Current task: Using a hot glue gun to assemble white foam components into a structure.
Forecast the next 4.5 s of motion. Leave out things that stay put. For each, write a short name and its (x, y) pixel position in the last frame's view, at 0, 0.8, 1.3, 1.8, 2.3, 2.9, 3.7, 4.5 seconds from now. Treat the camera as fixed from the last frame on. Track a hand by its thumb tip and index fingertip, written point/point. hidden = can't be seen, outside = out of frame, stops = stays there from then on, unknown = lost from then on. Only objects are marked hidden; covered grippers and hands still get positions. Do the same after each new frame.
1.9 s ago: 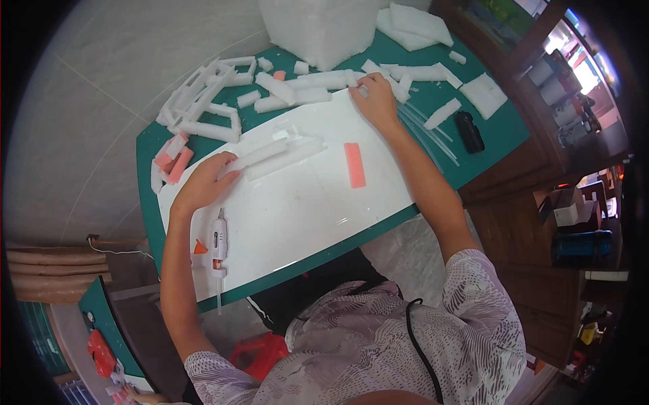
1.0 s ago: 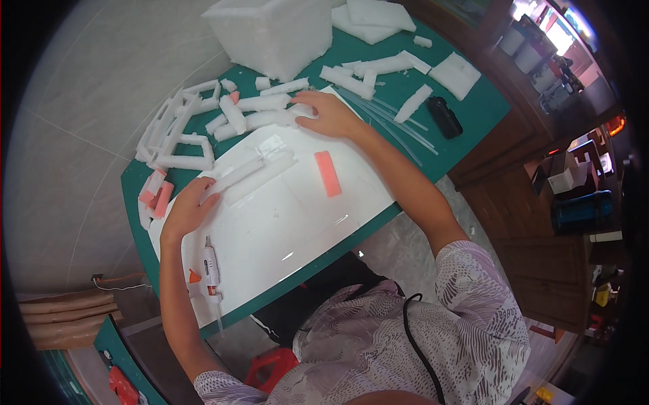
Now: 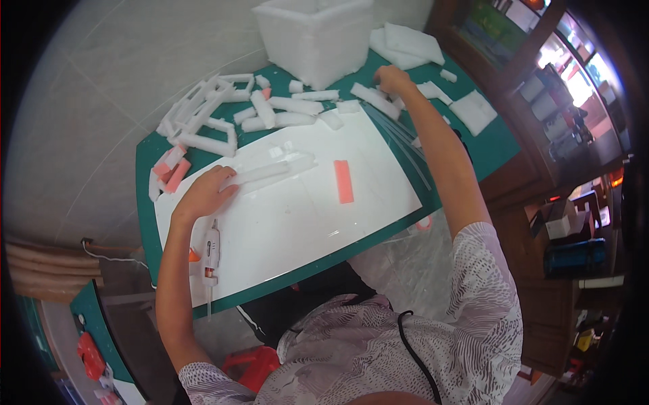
white hot glue gun: (210, 251) (210, 251) (210, 251) (210, 251) (210, 251) (210, 251) (214, 268) (221, 269)
short white foam piece: (385, 85) (327, 66) (286, 110) (246, 162) (159, 244) (178, 217) (201, 214) (201, 214)
long flat white foam strip: (279, 179) (279, 179) (279, 179) (274, 179) (270, 178) (272, 185) (267, 212) (265, 219)
long narrow white foam strip: (258, 174) (254, 161) (274, 144) (267, 154) (260, 166) stops
left hand: (234, 187)/(233, 176) (232, 177)/(230, 160) (245, 166)/(247, 145) (246, 179)/(243, 152) (162, 246)/(161, 237) (178, 228)/(179, 214) (195, 289)/(197, 263) (219, 283)/(213, 269)
right hand: (384, 87)/(375, 83) (323, 64)/(318, 62) (171, 66)/(177, 52) (246, 164)/(242, 153) (279, 173)/(278, 164) (278, 191)/(276, 176) (273, 215)/(266, 202) (271, 223)/(268, 210)

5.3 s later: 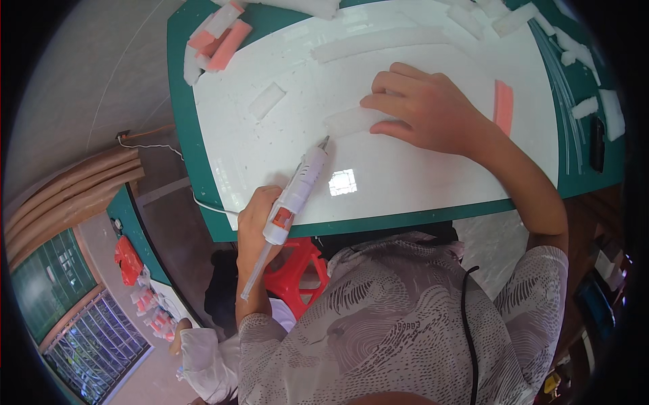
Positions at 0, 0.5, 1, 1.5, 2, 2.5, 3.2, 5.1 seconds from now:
white hot glue gun: (295, 194) (287, 188) (290, 207) stops
short white foam piece: (267, 100) (267, 100) (268, 99) (272, 98) (306, 128) (315, 130) (319, 129) (323, 128)
left hand: (290, 210)/(281, 193) (268, 221)/(267, 186) (258, 121)/(259, 92) (264, 115)/(278, 84) (306, 139)/(306, 113) (319, 146)/(319, 119) (322, 146)/(325, 120) (325, 143)/(330, 118)

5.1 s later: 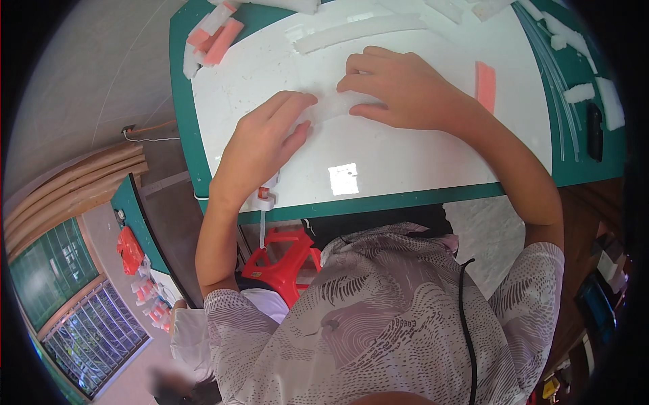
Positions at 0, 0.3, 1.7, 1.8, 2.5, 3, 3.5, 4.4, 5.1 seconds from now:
short white foam piece: (305, 114) (304, 115) (305, 116) (305, 116) (306, 117) (306, 117) (306, 115) (293, 116) (293, 107)
short white foam piece: (443, 28) (443, 28) (443, 28) (443, 28) (443, 28) (443, 28) (443, 28) (443, 28) (394, 44)
long flat white foam strip: (355, 101) hidden hidden (355, 101) (354, 101) (354, 102) (355, 100) (354, 103) (324, 71)

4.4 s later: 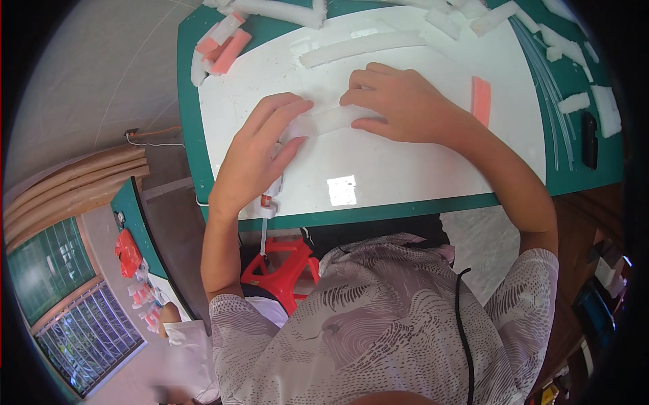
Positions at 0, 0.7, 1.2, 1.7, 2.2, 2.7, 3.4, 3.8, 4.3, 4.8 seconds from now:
white hot glue gun: (272, 190) (272, 190) (272, 190) (272, 190) (272, 190) (272, 190) (272, 190) (272, 190) (257, 177) (292, 150)
short white foam piece: (298, 127) (298, 118) (263, 102) (269, 93) (265, 95) (265, 98) (258, 100) stops
short white foam piece: (440, 46) (395, 59) (390, 37) (394, 58) (381, 50) (397, 45) (399, 53) (398, 55) (395, 58) (391, 60)
long flat white foam strip: (356, 115) (328, 87) stops
left hand: (300, 142)/(309, 108) (298, 134)/(304, 100) (266, 115)/(272, 80) (268, 109)/(275, 75) (269, 106)/(272, 77) (266, 111)/(268, 82) (224, 168)/(222, 144) (245, 197)/(250, 165) (246, 196)/(245, 172) (289, 163)/(282, 151)
right hand: (361, 122)/(353, 105) (388, 75)/(357, 53) (375, 47)/(373, 27) (377, 47)/(377, 40) (399, 57)/(373, 37) (409, 48)/(397, 38) (410, 50)/(396, 43) (407, 54)/(395, 48) stops

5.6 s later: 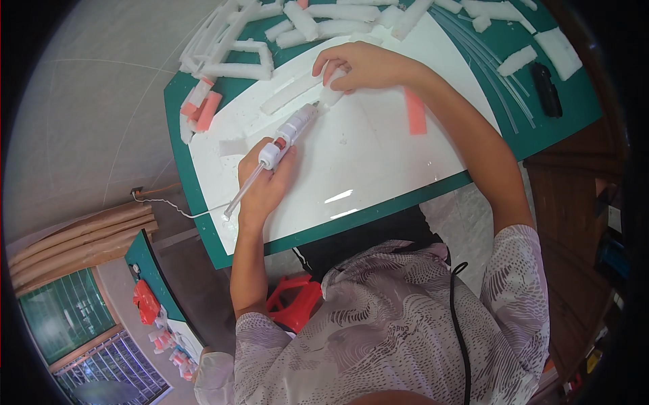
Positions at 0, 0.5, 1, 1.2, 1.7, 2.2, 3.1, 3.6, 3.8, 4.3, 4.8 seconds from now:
white hot glue gun: (287, 137) (287, 142) (289, 149) (294, 165) (295, 185) (291, 190) stops
short white foam piece: (332, 91) (333, 93) (333, 92) (334, 92) (338, 87) (344, 80) (340, 90) (329, 86) stops
left hand: (292, 151)/(281, 158) (293, 158)/(281, 164) (293, 163)/(280, 172) (295, 177)/(285, 174) (280, 218)/(276, 187) (245, 162)/(226, 132) (254, 150)/(239, 123) (256, 150)/(242, 124) (255, 149)/(240, 130) (256, 149)/(243, 134) (256, 149)/(244, 134)
right hand: (336, 87)/(320, 78) (338, 87)/(322, 79) (338, 88)/(324, 80) (338, 87)/(325, 79) (344, 85)/(341, 81) (352, 82)/(344, 74) (342, 97)/(337, 89) (334, 98)/(317, 81) stops

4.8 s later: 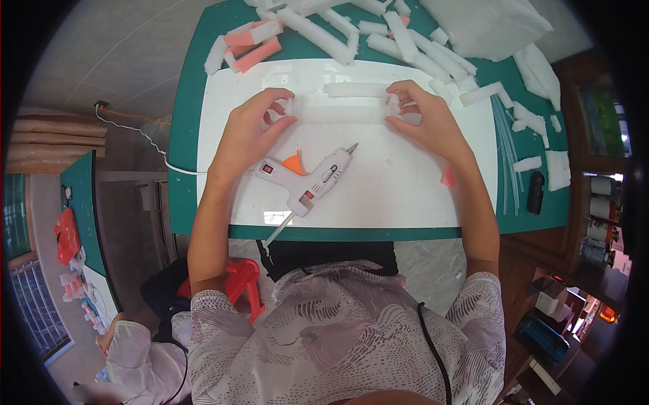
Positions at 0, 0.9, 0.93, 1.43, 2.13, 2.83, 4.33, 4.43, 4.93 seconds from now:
white hot glue gun: (318, 182) (318, 182) (318, 182) (318, 182) (304, 169) (334, 131) (243, 128) (221, 128) (216, 127)
long flat white foam strip: (341, 113) (343, 113) (342, 112) (358, 122) stops
left hand: (292, 121)/(289, 99) (288, 123)/(286, 86) (287, 124)/(285, 86) (249, 172)/(268, 150) (269, 179)/(284, 155) (313, 142)/(316, 131) (238, 159)/(242, 130) (220, 163)/(223, 130) (211, 162)/(216, 128)
right hand: (391, 121)/(390, 94) (386, 120)/(389, 96) (387, 120)/(389, 96) (386, 120)/(387, 93) (386, 119)/(384, 85) (383, 121)/(378, 70) stops

